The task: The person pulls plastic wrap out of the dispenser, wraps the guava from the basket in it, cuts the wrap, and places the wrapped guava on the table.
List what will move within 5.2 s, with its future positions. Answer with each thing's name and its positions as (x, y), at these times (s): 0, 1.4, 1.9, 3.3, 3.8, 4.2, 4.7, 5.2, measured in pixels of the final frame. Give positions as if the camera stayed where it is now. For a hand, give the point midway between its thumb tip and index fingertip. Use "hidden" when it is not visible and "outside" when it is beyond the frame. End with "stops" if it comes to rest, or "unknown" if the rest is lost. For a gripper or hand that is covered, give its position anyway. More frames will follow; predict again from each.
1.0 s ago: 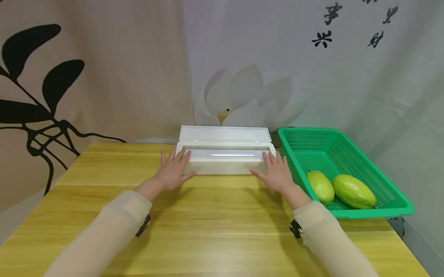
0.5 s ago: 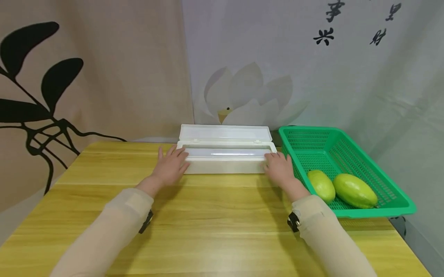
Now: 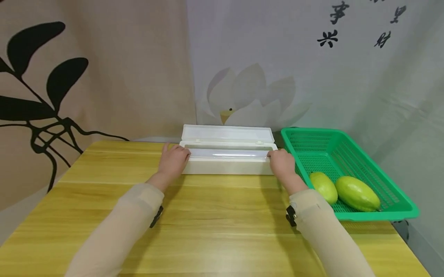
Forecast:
clear plastic wrap sheet: (228, 154) (235, 148) (236, 147) (230, 147) (230, 146) (232, 143) (234, 137) (235, 132)
left hand: (185, 156) (207, 155) (199, 148) (187, 144) (186, 136) (186, 128) (184, 117) (180, 104)
right hand: (266, 157) (266, 143) (267, 141) (264, 142) (267, 138) (274, 132) (282, 121) (291, 107)

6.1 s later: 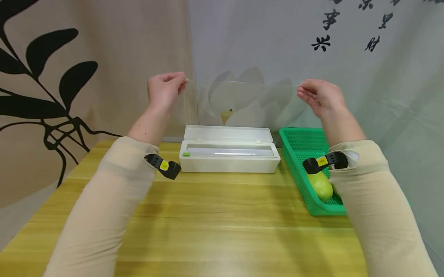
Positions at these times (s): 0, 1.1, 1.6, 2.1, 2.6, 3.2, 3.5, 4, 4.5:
clear plastic wrap sheet: (236, 116) (238, 103) (240, 106) (239, 113) (241, 141) (239, 192) (237, 208) (233, 216) (232, 219)
left hand: (182, 76) (175, 50) (173, 70) (171, 88) (173, 129) (173, 229) (176, 264) (183, 274) unknown
right hand: (297, 82) (318, 58) (327, 62) (337, 86) (346, 124) (324, 217) (303, 261) outside (275, 243)

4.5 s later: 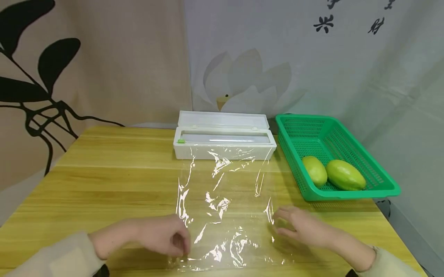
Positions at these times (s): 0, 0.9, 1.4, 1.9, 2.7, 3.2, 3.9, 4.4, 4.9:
green guava: (314, 172) (314, 172) (314, 172) (314, 172) (315, 160) (317, 148) (283, 154) (250, 179) (232, 202)
right hand: (270, 230) (281, 234) (312, 162) (309, 166) (310, 155) (315, 143) (282, 149) (247, 175) (230, 198)

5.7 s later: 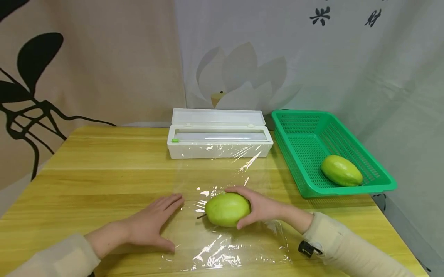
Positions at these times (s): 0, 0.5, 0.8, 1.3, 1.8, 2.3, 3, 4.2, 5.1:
green guava: (228, 209) (228, 211) (228, 211) (228, 211) (228, 211) (228, 211) (228, 211) (228, 195) (228, 185)
clear plastic wrap sheet: (225, 208) (225, 208) (225, 208) (225, 208) (225, 202) (226, 200) (226, 193) (224, 182) (223, 176)
left hand: (178, 222) (178, 225) (176, 234) (166, 265) (168, 253) (169, 248) (169, 232) (169, 190) (173, 168)
right hand: (226, 208) (232, 205) (252, 205) (278, 261) (279, 253) (284, 243) (285, 230) (272, 185) (267, 167)

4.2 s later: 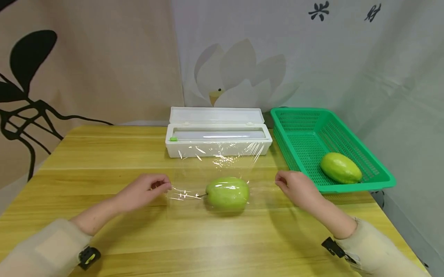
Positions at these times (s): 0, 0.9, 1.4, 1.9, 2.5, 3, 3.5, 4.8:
green guava: (228, 194) (227, 184) (228, 185) (227, 184) (226, 180) (226, 171) (226, 164) (224, 158)
clear plastic wrap sheet: (223, 181) (222, 175) (221, 176) (220, 175) (222, 171) (222, 165) (222, 162) (222, 157)
left hand: (167, 189) (171, 168) (171, 172) (188, 166) (216, 178) (215, 167) (213, 164) (212, 159)
right hand: (272, 183) (266, 165) (256, 164) (230, 185) (228, 180) (230, 170) (232, 162) (232, 160)

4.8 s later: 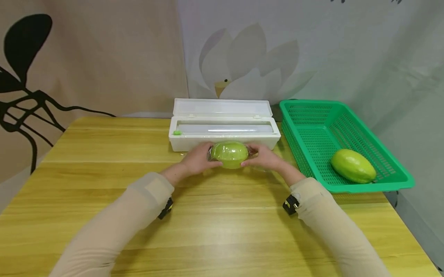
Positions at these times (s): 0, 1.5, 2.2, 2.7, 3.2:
left hand: (216, 155) (214, 155) (213, 154) (178, 133) (174, 133)
right hand: (237, 156) (235, 156) (237, 153) (238, 139) (216, 131)

